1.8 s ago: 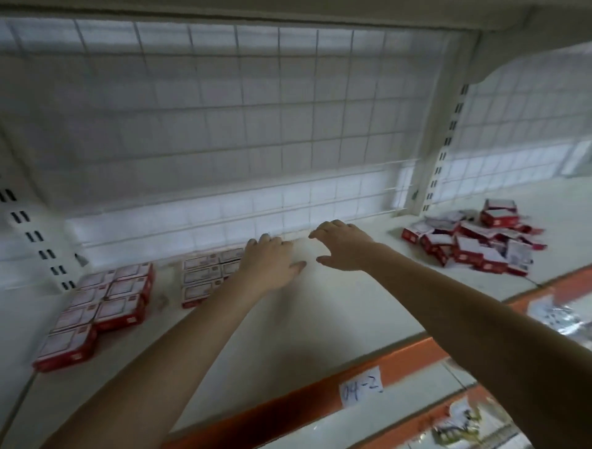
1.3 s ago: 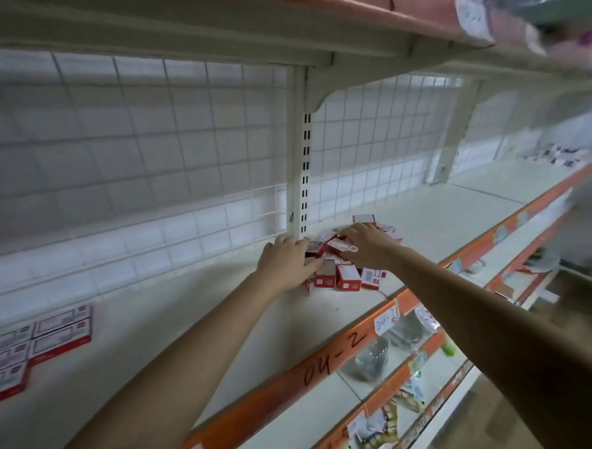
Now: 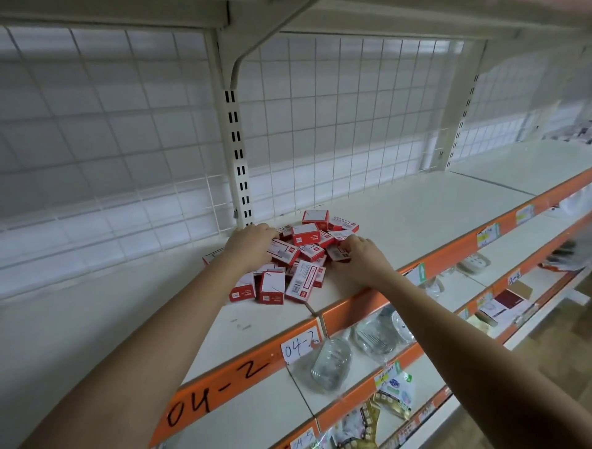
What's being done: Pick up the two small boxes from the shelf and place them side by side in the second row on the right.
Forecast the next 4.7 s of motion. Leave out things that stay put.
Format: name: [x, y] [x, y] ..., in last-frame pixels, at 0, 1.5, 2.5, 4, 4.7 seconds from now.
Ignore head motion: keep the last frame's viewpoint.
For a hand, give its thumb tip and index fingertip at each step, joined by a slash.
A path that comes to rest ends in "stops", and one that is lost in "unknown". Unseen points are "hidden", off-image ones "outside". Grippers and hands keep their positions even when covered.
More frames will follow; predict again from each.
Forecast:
red and white staple box: [282, 251] [233, 295] [221, 322] outside outside
red and white staple box: [339, 252] [296, 283] [281, 309] outside outside
left hand: [271, 250]/[279, 233] [233, 312]/[220, 280] [220, 342]/[207, 310] outside outside
right hand: [329, 256]/[341, 249] [308, 272]/[298, 274] [283, 332]/[285, 298] outside outside

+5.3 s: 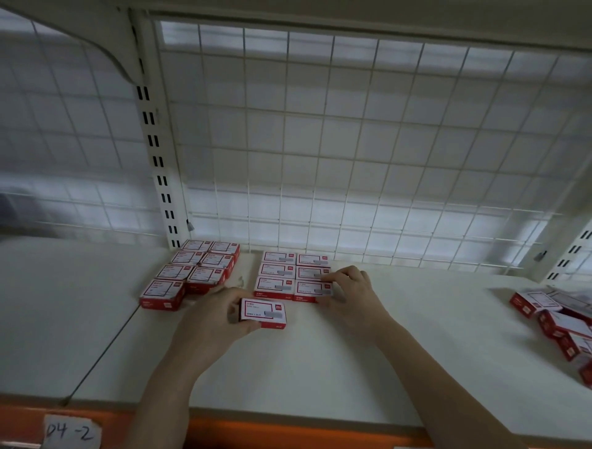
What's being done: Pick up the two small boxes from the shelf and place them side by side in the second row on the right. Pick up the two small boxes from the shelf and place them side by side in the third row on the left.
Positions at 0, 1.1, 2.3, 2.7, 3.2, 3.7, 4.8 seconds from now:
red and white staple box: [264, 312] [290, 306] hidden hidden hidden hidden hidden
red and white staple box: [314, 291] [322, 292] hidden hidden hidden hidden [402, 307]
left hand: [264, 321]/[260, 299] [311, 284]/[304, 268] outside outside outside outside outside
right hand: [314, 296]/[318, 275] [333, 293]/[331, 285] outside outside outside outside outside

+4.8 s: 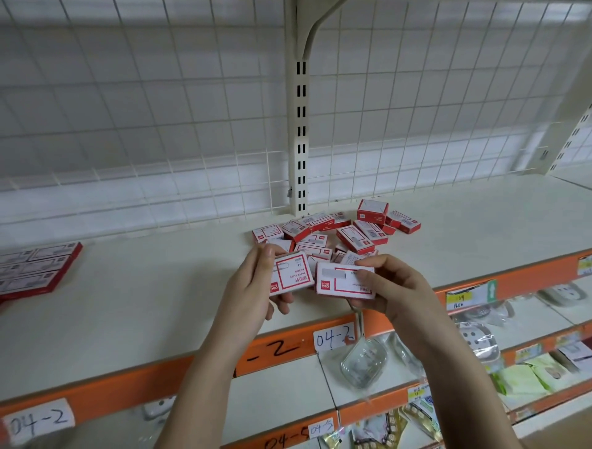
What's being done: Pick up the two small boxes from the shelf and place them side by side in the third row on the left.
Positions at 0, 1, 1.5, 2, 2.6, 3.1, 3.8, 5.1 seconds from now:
red and white paper clip box: [290, 273] [298, 273] [300, 267] [293, 259] [292, 266] [294, 251] [292, 258] outside
red and white staple box: [345, 280] [340, 264] [363, 257] [345, 259] [347, 259] [343, 254] [359, 256] [41, 289]
left hand: [271, 246]/[291, 257] [307, 291]/[301, 252] [310, 289]/[304, 249] [318, 276]/[285, 239] [296, 297]/[281, 238] [314, 280]/[294, 227] [290, 288]/[291, 245] outside
right hand: [357, 275]/[354, 269] [340, 269]/[334, 257] [349, 265]/[364, 233] [330, 278]/[344, 239] [335, 280]/[344, 245] [329, 274]/[343, 239] [344, 279]/[358, 242] [5, 309]/[9, 277]

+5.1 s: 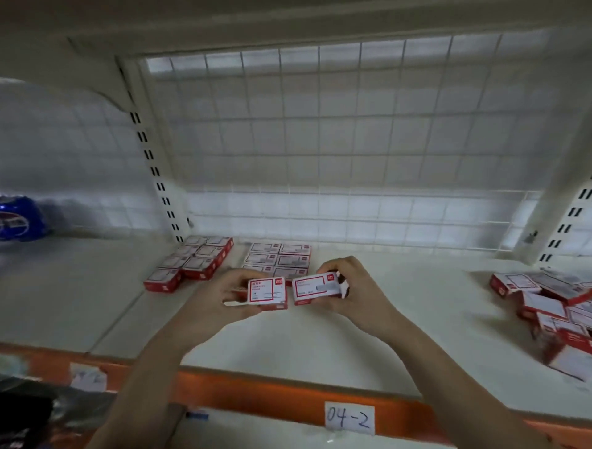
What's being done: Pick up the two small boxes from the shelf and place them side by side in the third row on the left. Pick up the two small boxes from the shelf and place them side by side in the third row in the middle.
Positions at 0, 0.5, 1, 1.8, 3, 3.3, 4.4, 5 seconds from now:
red and white paper clip box: [266, 292] [227, 279] [229, 294] [188, 286] hidden hidden hidden hidden
red and white staple box: [316, 287] [292, 287] [293, 290] [282, 289] stops
left hand: [263, 309]/[270, 278] [222, 296]/[228, 267] [223, 307]/[231, 279] [183, 293]/[191, 269] [449, 286]/[440, 266] [591, 311]/[568, 283] outside outside
right hand: [311, 301]/[317, 275] [279, 295]/[290, 271] [278, 296]/[291, 273] [234, 273]/[244, 255] [465, 290]/[470, 267] outside outside outside

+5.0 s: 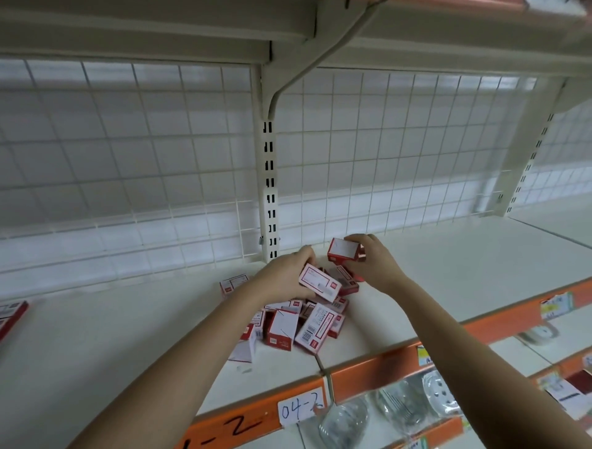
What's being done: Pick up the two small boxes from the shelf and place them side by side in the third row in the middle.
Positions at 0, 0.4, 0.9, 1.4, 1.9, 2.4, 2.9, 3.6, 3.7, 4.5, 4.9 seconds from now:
red and white staple box: [319, 282] [288, 280] [259, 304] [268, 324] [264, 328] [261, 325] [264, 329] [255, 330] [254, 331] [232, 329] [118, 368]
red and white paper clip box: [343, 251] [331, 268] [314, 296] [320, 324] [315, 329] [310, 324] [320, 314] [301, 320] [299, 321] [287, 324] [177, 349]
left hand: [322, 295]/[314, 268] [293, 294]/[282, 265] [267, 321]/[250, 290] [276, 341]/[258, 310] [274, 345]/[255, 311] [269, 344]/[252, 310] [273, 350]/[255, 315] [267, 348]/[245, 316] [264, 349]/[244, 316] [244, 347]/[225, 315] [130, 387]/[105, 352]
right hand: [344, 260]/[346, 236] [335, 284]/[331, 253] [321, 308]/[319, 284] [343, 290]/[317, 325] [342, 292]/[306, 315] [308, 356]/[305, 311] [312, 346]/[315, 304] [306, 338]/[305, 299] [297, 351]/[304, 295] [286, 346]/[286, 304] [187, 376]/[189, 335]

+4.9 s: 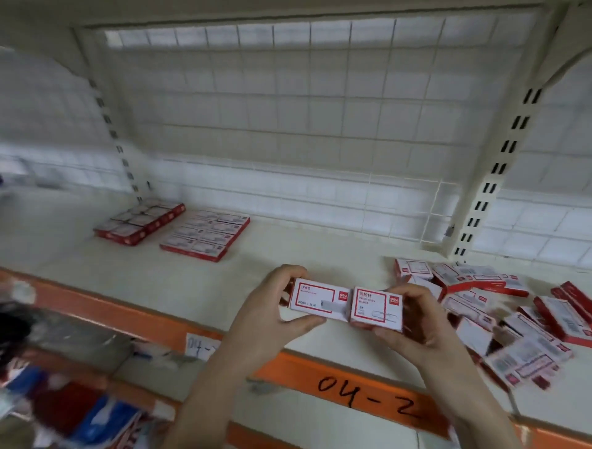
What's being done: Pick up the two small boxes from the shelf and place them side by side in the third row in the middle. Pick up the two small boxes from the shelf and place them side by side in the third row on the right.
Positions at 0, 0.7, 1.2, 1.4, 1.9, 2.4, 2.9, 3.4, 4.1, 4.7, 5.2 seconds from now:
red and white staple box: [320, 299] [95, 221] [27, 206] [19, 206] [18, 203] [27, 206] [112, 237] [146, 254] [153, 253] [153, 253] hidden
red and white paper clip box: [376, 309] [150, 229] [88, 230] [81, 236] [76, 237] [75, 237] [77, 237] [77, 237] [77, 237] hidden hidden
left hand: [325, 318]/[313, 282] [118, 239]/[107, 211] [55, 222]/[38, 201] [47, 221]/[30, 200] [45, 217]/[30, 196] [57, 221]/[38, 200] [131, 252]/[133, 229] [161, 265]/[163, 242] [178, 231]/[179, 215] [371, 284]/[371, 256] [475, 292]/[449, 256]
right hand: [378, 336]/[383, 300] [150, 244]/[159, 219] [85, 238]/[100, 219] [77, 242]/[94, 225] [70, 238]/[96, 225] [73, 236]/[97, 216] [186, 223]/[198, 211] [201, 221]/[210, 213] [204, 233]/[208, 221] [409, 297]/[427, 269] [543, 338]/[583, 327]

